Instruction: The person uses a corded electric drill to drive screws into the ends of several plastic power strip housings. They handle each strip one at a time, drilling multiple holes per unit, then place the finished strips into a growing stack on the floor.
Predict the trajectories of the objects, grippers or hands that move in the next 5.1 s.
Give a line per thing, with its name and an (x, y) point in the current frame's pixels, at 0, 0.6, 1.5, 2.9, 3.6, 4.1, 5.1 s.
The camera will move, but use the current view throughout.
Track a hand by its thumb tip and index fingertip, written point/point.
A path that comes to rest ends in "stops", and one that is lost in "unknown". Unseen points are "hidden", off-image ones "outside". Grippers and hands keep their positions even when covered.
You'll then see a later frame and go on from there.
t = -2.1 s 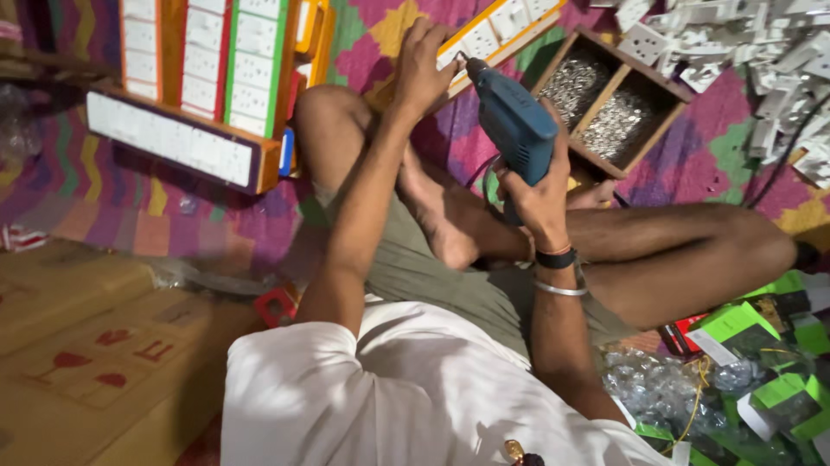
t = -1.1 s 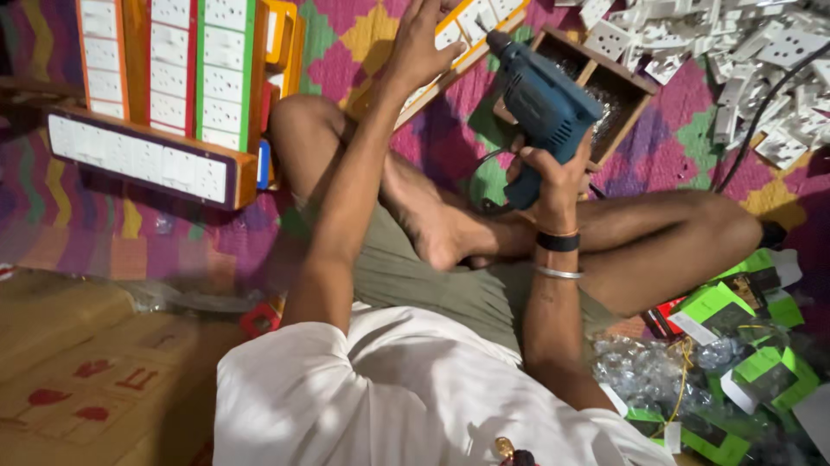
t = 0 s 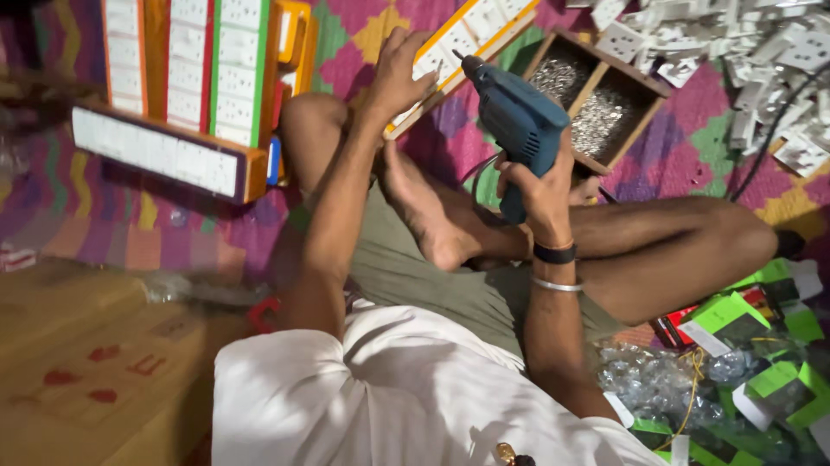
blue corded electric drill: (521, 120) (458, 129) (434, 129) (417, 134) (563, 106) (633, 116) (610, 101)
yellow-framed power strip: (456, 48) (445, 62) (446, 57) (443, 56) (470, 35) outside (472, 42)
left hand: (434, 75)/(430, 33) (420, 87)/(410, 63) (412, 90)/(401, 71) (393, 108)/(386, 82) outside outside (447, 27)/(446, 22)
right hand: (509, 167)/(540, 104) (463, 177)/(480, 103) (442, 178)/(451, 106) (431, 179)/(430, 113) (560, 158)/(554, 122) (633, 169)/(604, 142) (597, 144)/(600, 105)

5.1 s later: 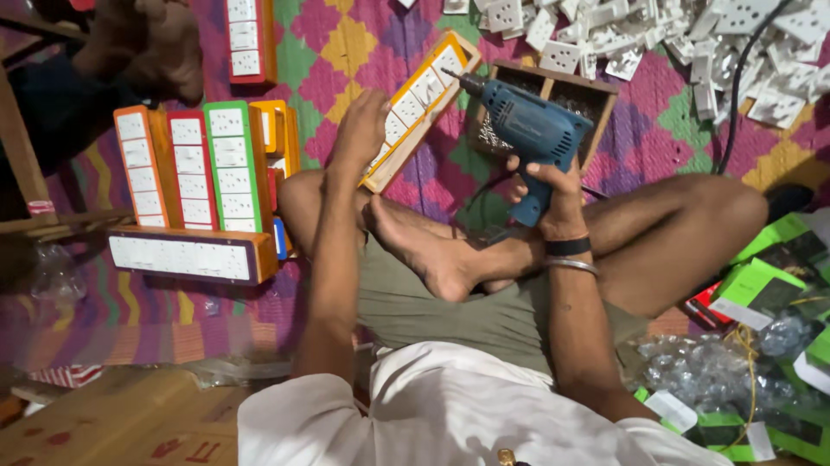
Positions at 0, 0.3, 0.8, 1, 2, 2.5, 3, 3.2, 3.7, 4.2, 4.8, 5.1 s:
blue corded electric drill: (533, 129) (524, 114) (528, 114) (528, 113) (523, 114) (508, 127) (507, 127) (506, 128) (500, 138) (500, 136) (487, 148) (484, 147)
left hand: (387, 104)/(386, 100) (418, 82)/(407, 64) (437, 73)/(433, 45) (438, 73)/(432, 45) (435, 79)/(431, 47) (426, 87)/(418, 66) (427, 89)/(420, 67) (427, 93)/(421, 69) (420, 93)/(409, 77) (422, 98)/(415, 77) (406, 110)/(396, 94) (405, 113)/(397, 95)
right hand: (532, 169)/(528, 134) (514, 152)/(524, 115) (515, 150)/(528, 113) (518, 150)/(527, 114) (514, 147)/(521, 119) (503, 164)/(511, 132) (499, 166)/(508, 133) (498, 164)/(507, 133) (495, 172)/(496, 142) (490, 170)/(498, 145) (481, 183)/(485, 153) (478, 181)/(484, 152)

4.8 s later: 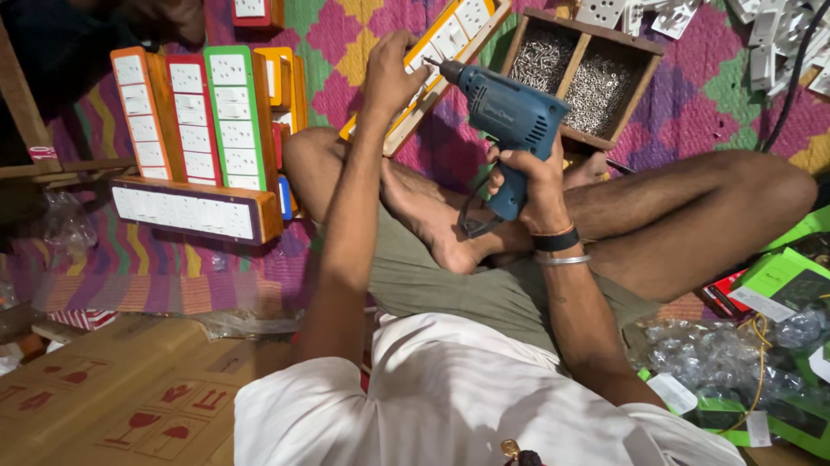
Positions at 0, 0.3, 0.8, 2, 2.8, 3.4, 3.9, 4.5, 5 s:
blue corded electric drill: (515, 116) (512, 116) (498, 131) (468, 153) (452, 162) (431, 169) (439, 176) (426, 178) (493, 143)
yellow-framed power strip: (423, 66) (422, 69) (424, 70) (420, 82) (409, 91) (412, 92) (406, 94) (410, 96) (421, 73)
left hand: (426, 67)/(415, 48) (425, 71)/(416, 50) (411, 88)/(404, 54) (390, 111)/(380, 96) (383, 123)/(371, 106) (383, 128)/(369, 113) (370, 144)/(359, 114) (376, 143)/(360, 126) (386, 129)/(365, 104)
right hand: (506, 157)/(513, 122) (503, 155)/(511, 121) (491, 171)/(502, 130) (464, 197)/(481, 144) (448, 207)/(467, 135) (435, 211)/(448, 144) (439, 221)/(455, 151) (430, 219)/(439, 150) (495, 179)/(501, 139)

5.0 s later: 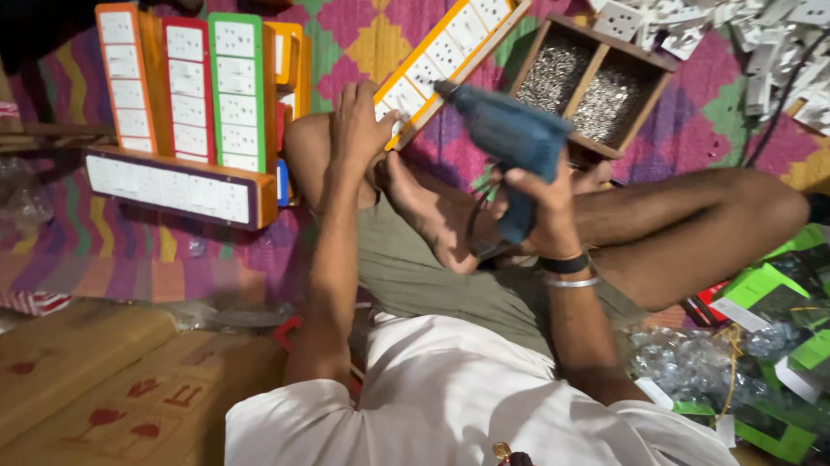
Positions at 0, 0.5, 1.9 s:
blue corded electric drill: (514, 138) (686, 115) (648, 111)
yellow-framed power strip: (436, 62) (450, 39) (442, 50)
left hand: (393, 115)/(375, 87) (398, 59)/(394, 57) (461, 96)/(416, 36)
right hand: (514, 174)/(520, 136) (708, 148)/(659, 120) (669, 143)/(628, 120)

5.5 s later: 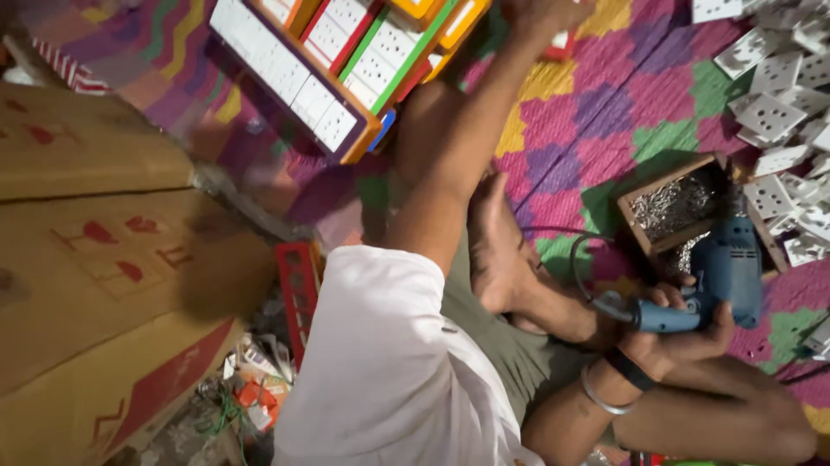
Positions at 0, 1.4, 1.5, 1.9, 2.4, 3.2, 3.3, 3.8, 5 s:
blue corded electric drill: (726, 272) (737, 264) (738, 259) (724, 237) (741, 235) (741, 231) (735, 236) (717, 232) (695, 224)
red-framed power strip: (560, 32) (633, 95) (626, 90) (626, 109) (621, 109) (623, 116) (626, 115) (628, 119) (617, 116)
left hand: (582, 38)/outside (620, 116)/(650, 62) (630, 112)/(654, 59) (648, 123)/(671, 69) (697, 103)/(706, 81) (689, 121)/(716, 89) (682, 118)/(717, 84) (676, 116)/(699, 90) (658, 113)/(682, 84)
right hand: (732, 312)/(699, 286) (708, 297)/(714, 274) (700, 293)/(711, 271) (685, 262)/(725, 253) (701, 257)/(734, 246) (694, 250)/(726, 245) (692, 254)/(722, 246) (679, 254)/(705, 243) (659, 243)/(687, 234)

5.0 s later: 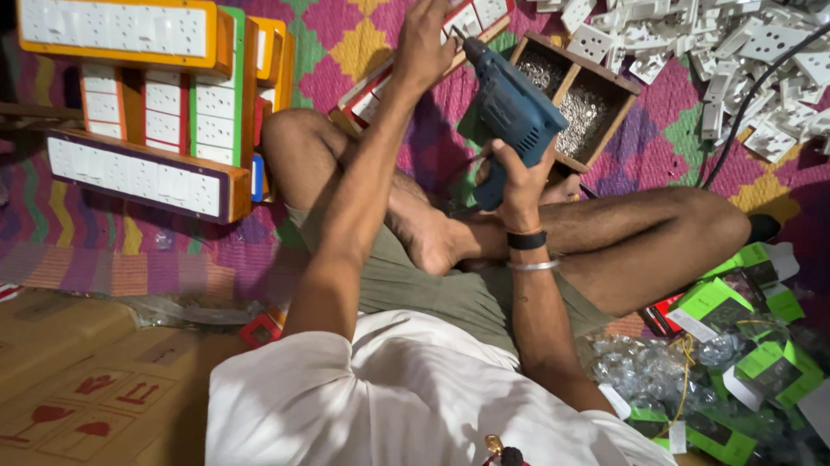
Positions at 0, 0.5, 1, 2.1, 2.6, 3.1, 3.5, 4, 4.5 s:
blue corded electric drill: (515, 107) (506, 115) (503, 116) (473, 123) (463, 125) (440, 130) (438, 127) stops
left hand: (454, 34)/(451, 1) (432, 51)/(425, 25) (434, 53)/(426, 28) (413, 79)/(401, 54) (413, 79)/(404, 52) (400, 91)/(388, 69) (399, 91)/(387, 66) (400, 93)/(386, 67) (402, 99)/(384, 79)
right hand: (497, 140)/(518, 119) (493, 152)/(509, 129) (485, 148)/(506, 125) (463, 162)/(476, 135) (451, 163)/(476, 125) (435, 173)/(452, 138) (427, 169)/(449, 131) (427, 177)/(449, 135) (426, 174)/(445, 129)

